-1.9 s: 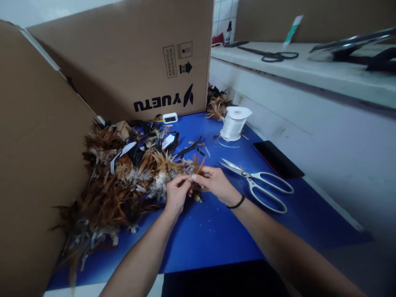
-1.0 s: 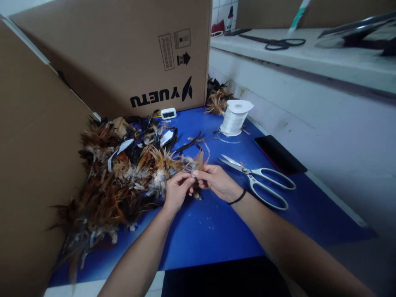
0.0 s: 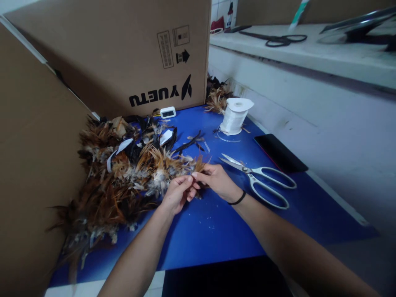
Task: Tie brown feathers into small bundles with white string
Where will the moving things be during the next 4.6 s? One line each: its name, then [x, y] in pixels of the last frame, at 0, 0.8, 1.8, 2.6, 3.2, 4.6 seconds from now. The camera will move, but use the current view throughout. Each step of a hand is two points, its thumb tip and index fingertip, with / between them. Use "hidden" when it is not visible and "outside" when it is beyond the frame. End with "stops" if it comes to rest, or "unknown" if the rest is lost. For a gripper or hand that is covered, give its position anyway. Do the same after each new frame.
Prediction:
small bundle of brown feathers: [197, 167] [197, 170] [196, 169] [175, 163] [192, 169] [192, 167]
left hand: [193, 176]/[197, 185] [196, 179]/[196, 183] [192, 176]/[193, 182] [179, 170]/[179, 171] [191, 176]/[191, 178] [192, 176]/[191, 179]
right hand: [193, 174]/[196, 178] [194, 177]/[199, 180] [194, 177]/[196, 179] [201, 184]/[200, 188] [201, 180]/[199, 181] [200, 181]/[197, 183]

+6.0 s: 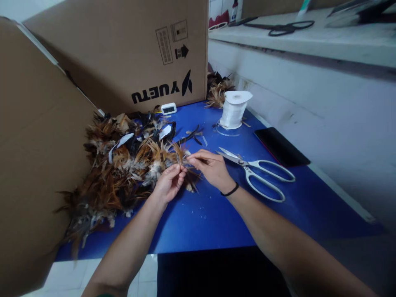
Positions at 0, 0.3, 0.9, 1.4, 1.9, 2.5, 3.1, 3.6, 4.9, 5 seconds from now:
small bundle of brown feathers: [181, 156] [183, 156] [185, 158] [186, 159] [187, 160] [186, 160] [186, 161] [186, 161] [188, 164] [188, 164]
left hand: [181, 166]/[182, 168] [183, 168]/[183, 170] [185, 169]/[186, 171] [186, 170]/[187, 173] stops
right hand: [190, 160]/[188, 160] [190, 162]/[187, 163] [191, 162]/[188, 166] [190, 164]/[188, 169] [190, 166]/[189, 170] [189, 167]/[189, 169] [191, 161]/[192, 150] [188, 166]/[189, 165] [189, 163]/[192, 165] [190, 161]/[192, 163]

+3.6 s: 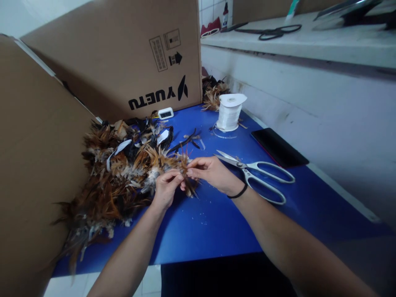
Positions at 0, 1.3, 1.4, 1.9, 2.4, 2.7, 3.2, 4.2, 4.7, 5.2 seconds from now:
small bundle of brown feathers: [184, 167] [186, 169] [186, 170] [168, 162] [168, 160] [176, 161] [175, 161] [179, 162] [176, 160] [183, 164]
left hand: [185, 175]/[185, 180] [186, 177]/[187, 181] [184, 176]/[185, 180] [171, 168]/[172, 169] [172, 168]/[173, 169] [178, 170]/[179, 172] [179, 170]/[179, 173] [180, 171]/[180, 173] [177, 169]/[178, 172] [181, 172]/[183, 176]
right hand: [186, 172]/[187, 171] [186, 169]/[190, 171] [187, 166]/[189, 168] [195, 175]/[193, 179] [190, 178]/[191, 182] [191, 176]/[192, 180] [191, 179]/[192, 181] [193, 174]/[194, 171] [196, 172]/[193, 170] [193, 171]/[190, 170]

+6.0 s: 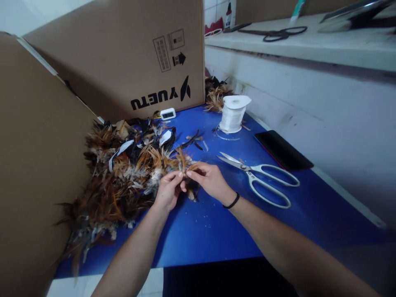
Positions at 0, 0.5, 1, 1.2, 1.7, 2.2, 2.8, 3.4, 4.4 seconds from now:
small bundle of brown feathers: [184, 165] [186, 166] [186, 168] [186, 168] [187, 168] [188, 169] [175, 164] [171, 161] [180, 163]
left hand: [184, 174]/[185, 175] [188, 178]/[187, 182] [189, 181]/[188, 184] [189, 182]/[188, 185] [184, 176]/[184, 182] [185, 177]/[186, 181] [177, 173]/[177, 177] [174, 170]/[174, 172] [181, 172]/[182, 175]
right hand: [189, 172]/[187, 174] [190, 171]/[189, 173] [190, 172]/[189, 177] [190, 174]/[189, 178] [188, 176]/[188, 175] [185, 178]/[186, 181] [193, 175]/[192, 175] [195, 176]/[195, 179] [198, 169]/[198, 172]

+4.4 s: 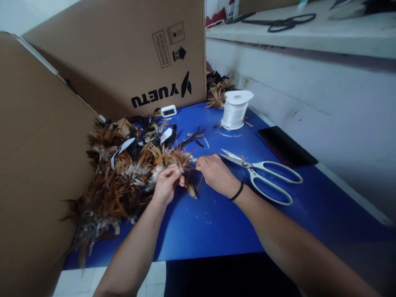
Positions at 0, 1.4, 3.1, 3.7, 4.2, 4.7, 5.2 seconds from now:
small bundle of brown feathers: [181, 161] [182, 163] [191, 165] [190, 163] [189, 164] [180, 165] [168, 159]
left hand: [182, 170]/[182, 173] [184, 172]/[184, 174] [187, 173]/[187, 183] [189, 175]/[190, 179] [185, 175]/[185, 179] [181, 176]/[181, 182] [172, 173]/[173, 177]
right hand: [198, 166]/[199, 169] [190, 173]/[184, 172] [192, 169]/[192, 170] [191, 168]/[189, 170] [198, 171]/[190, 165] [193, 176]/[186, 172] [189, 178]/[182, 177]

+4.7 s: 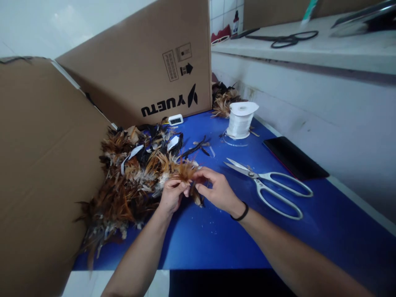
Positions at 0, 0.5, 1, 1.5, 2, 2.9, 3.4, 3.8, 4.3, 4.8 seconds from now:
small bundle of brown feathers: [186, 173] [175, 167] [180, 167] [185, 166] [186, 167] [196, 173] [203, 178] [206, 180] [200, 174] [212, 183]
single thin brown feather: hidden hidden hidden hidden hidden hidden [210, 200] [216, 201] [215, 194] [219, 189]
left hand: [187, 184]/[187, 190] [178, 181]/[179, 184] [180, 175]/[183, 180] [181, 176]/[184, 178] [181, 175]/[184, 178] [191, 180]/[194, 183] [197, 185]/[199, 189] [199, 186]/[201, 189] [195, 182]/[197, 188] [204, 190]/[208, 196]
right hand: [199, 185]/[191, 180] [194, 186]/[188, 185] [195, 185]/[189, 186] [201, 179]/[197, 179] [203, 191]/[199, 190] [205, 194]/[208, 197] [214, 196]/[210, 198] [220, 196]/[215, 199] [226, 190]/[223, 193] [222, 188]/[220, 191]

